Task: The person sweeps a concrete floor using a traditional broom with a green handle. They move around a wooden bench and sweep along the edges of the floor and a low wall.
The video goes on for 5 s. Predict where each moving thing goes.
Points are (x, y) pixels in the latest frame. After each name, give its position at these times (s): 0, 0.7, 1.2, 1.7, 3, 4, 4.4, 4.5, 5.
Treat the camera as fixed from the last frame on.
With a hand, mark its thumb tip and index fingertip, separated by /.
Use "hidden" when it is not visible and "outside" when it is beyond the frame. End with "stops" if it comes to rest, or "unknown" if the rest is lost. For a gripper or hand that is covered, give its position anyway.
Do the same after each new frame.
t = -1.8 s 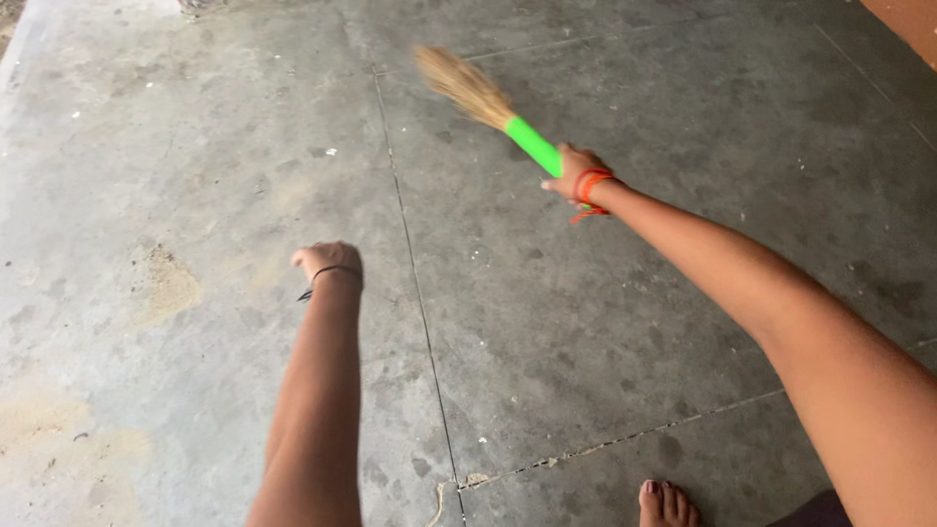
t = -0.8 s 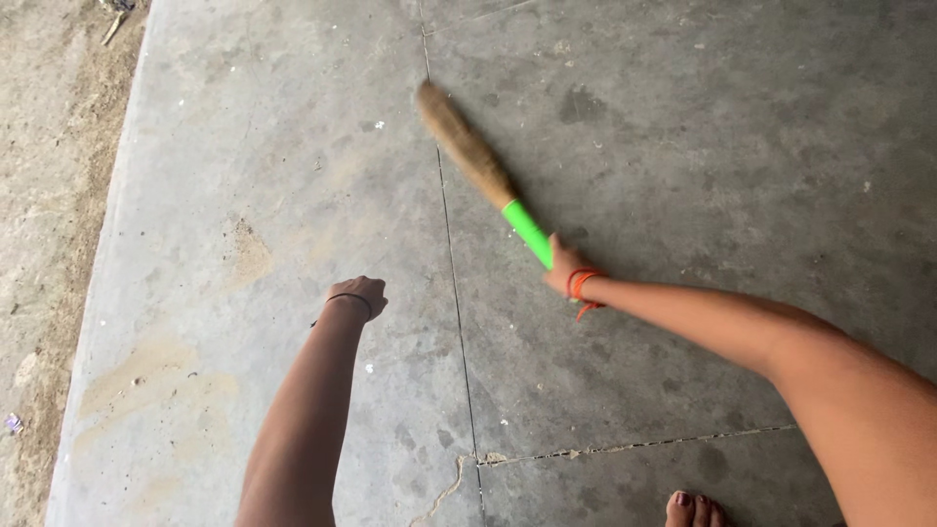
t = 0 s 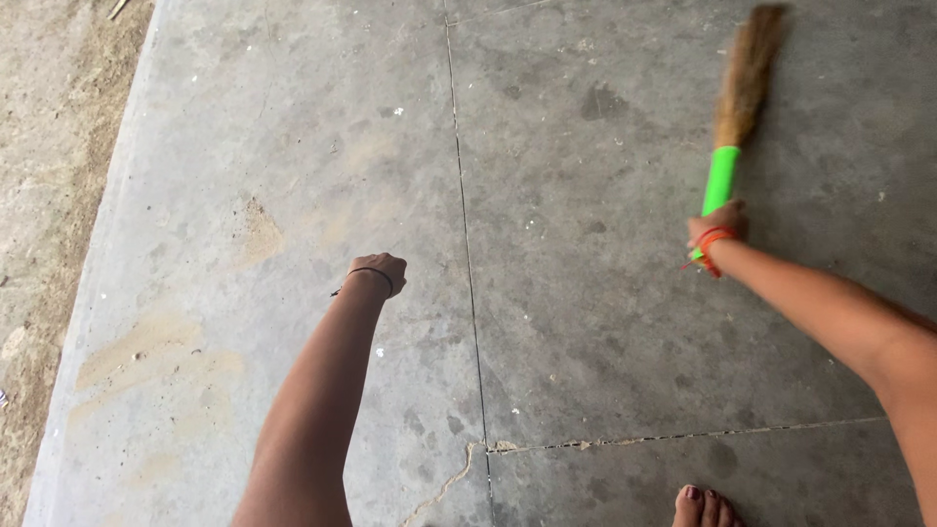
grass broom with green handle: (731, 132) (392, 133) (542, 236) (338, 229) (405, 240) (258, 338) (447, 284) (435, 297) (227, 359)
left hand: (402, 282)/(395, 278) (425, 199)/(406, 194) (483, 313)/(474, 280) (355, 291)/(344, 292) (423, 329)/(399, 301) (327, 398)/(296, 392) (442, 385)/(425, 354) (432, 395)/(416, 365) (272, 429)/(246, 415)
right hand: (696, 223)/(718, 214) (434, 279)/(438, 251) (551, 287)/(553, 287) (528, 202)/(521, 202) (569, 177)/(555, 177) (541, 185)/(529, 188) (528, 198)/(517, 202) (524, 201)/(513, 206) (516, 202)/(509, 205)

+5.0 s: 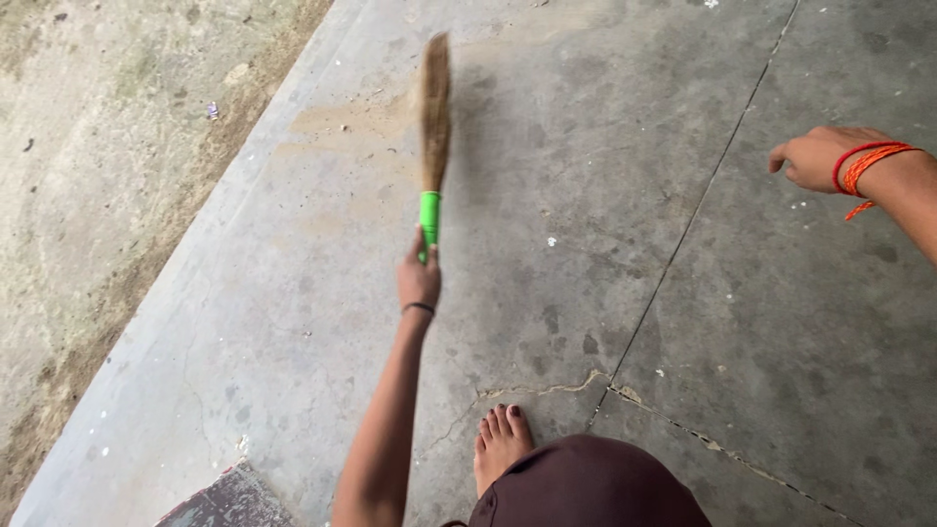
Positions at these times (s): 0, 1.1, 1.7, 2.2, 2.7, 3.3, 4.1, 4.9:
grass broom with green handle: (433, 168) (447, 196) (333, 189) (376, 259) (273, 206) (265, 254) (348, 218) (252, 298)
left hand: (436, 249)/(421, 225) (437, 287)/(424, 261) (348, 247)/(331, 231) (366, 339)/(352, 310) (298, 286)/(277, 266) (278, 324)/(263, 304) (420, 268)/(414, 251) (261, 156)/(268, 157)
right hand: (805, 172)/(785, 172) (802, 175)/(788, 173) (789, 162)/(774, 163) (788, 176)/(777, 175) (747, 180)/(732, 182) (681, 188)/(671, 190) (420, 214)/(403, 190) (353, 245)/(310, 244)

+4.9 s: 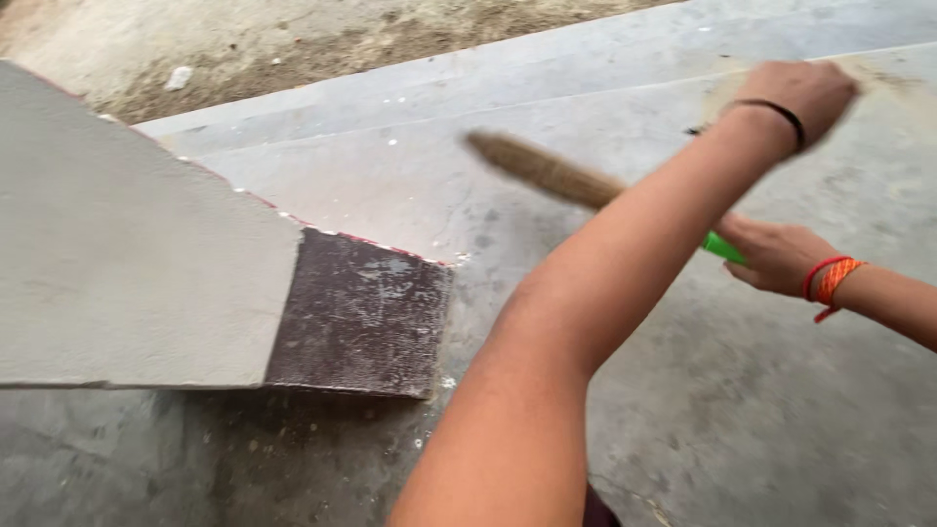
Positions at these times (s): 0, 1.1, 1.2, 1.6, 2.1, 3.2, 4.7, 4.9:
grass broom with green handle: (603, 193) (382, 193) (361, 155) (330, 155) (362, 126) (395, 186) (721, 132) (796, 91)
left hand: (817, 112)/(816, 116) (479, 237)/(460, 219) (482, 239)/(464, 222) (488, 238)/(469, 221) (478, 238)/(459, 212) (485, 227)/(466, 211) (540, 125)/(541, 123) (602, 85)/(594, 92)
right hand: (733, 263)/(705, 217) (444, 188)/(426, 174) (421, 178)/(405, 163) (381, 168)/(370, 159) (400, 158)/(388, 146) (471, 180)/(443, 177) (797, 204)/(816, 180) (882, 212)/(907, 194)

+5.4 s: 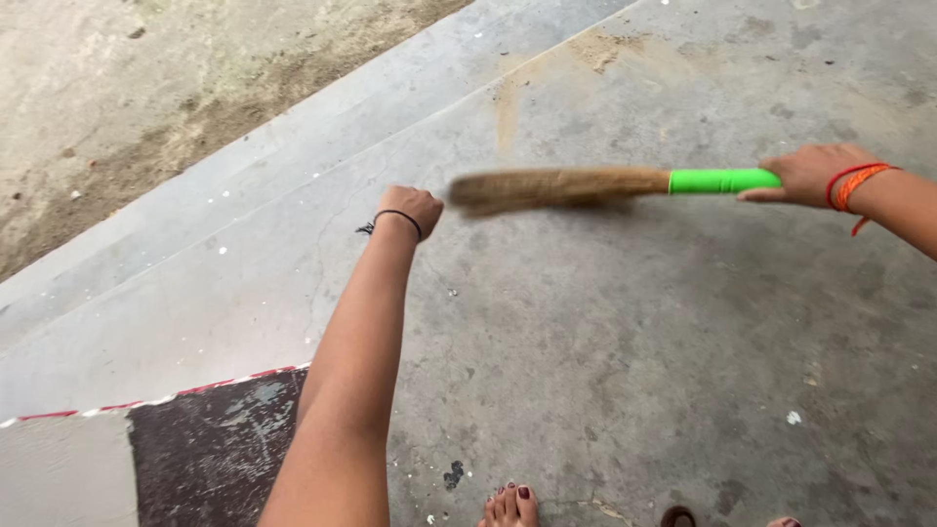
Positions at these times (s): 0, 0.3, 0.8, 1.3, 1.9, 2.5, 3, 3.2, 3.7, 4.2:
grass broom with green handle: (637, 181) (628, 27) (594, 174) (510, 156) (535, 160) (614, 78) (681, 173) (676, 196) (578, 120) (609, 165)
left hand: (423, 214)/(423, 220) (407, 228)/(408, 234) (354, 221)/(356, 229) (340, 211)/(342, 219) (432, 196)/(438, 188) (628, 150)/(614, 175) (583, 229)/(574, 204) (588, 248)/(575, 230) (549, 176)/(535, 172) (532, 220)/(521, 207)
right hand: (740, 198)/(774, 181) (694, 79)/(740, 70) (674, 196)/(706, 183) (608, 181)/(633, 171) (644, 191)/(655, 165) (646, 177)/(653, 163) (616, 266)/(613, 259) (602, 238)/(594, 245) (539, 156)/(539, 169) (536, 206)/(531, 213)

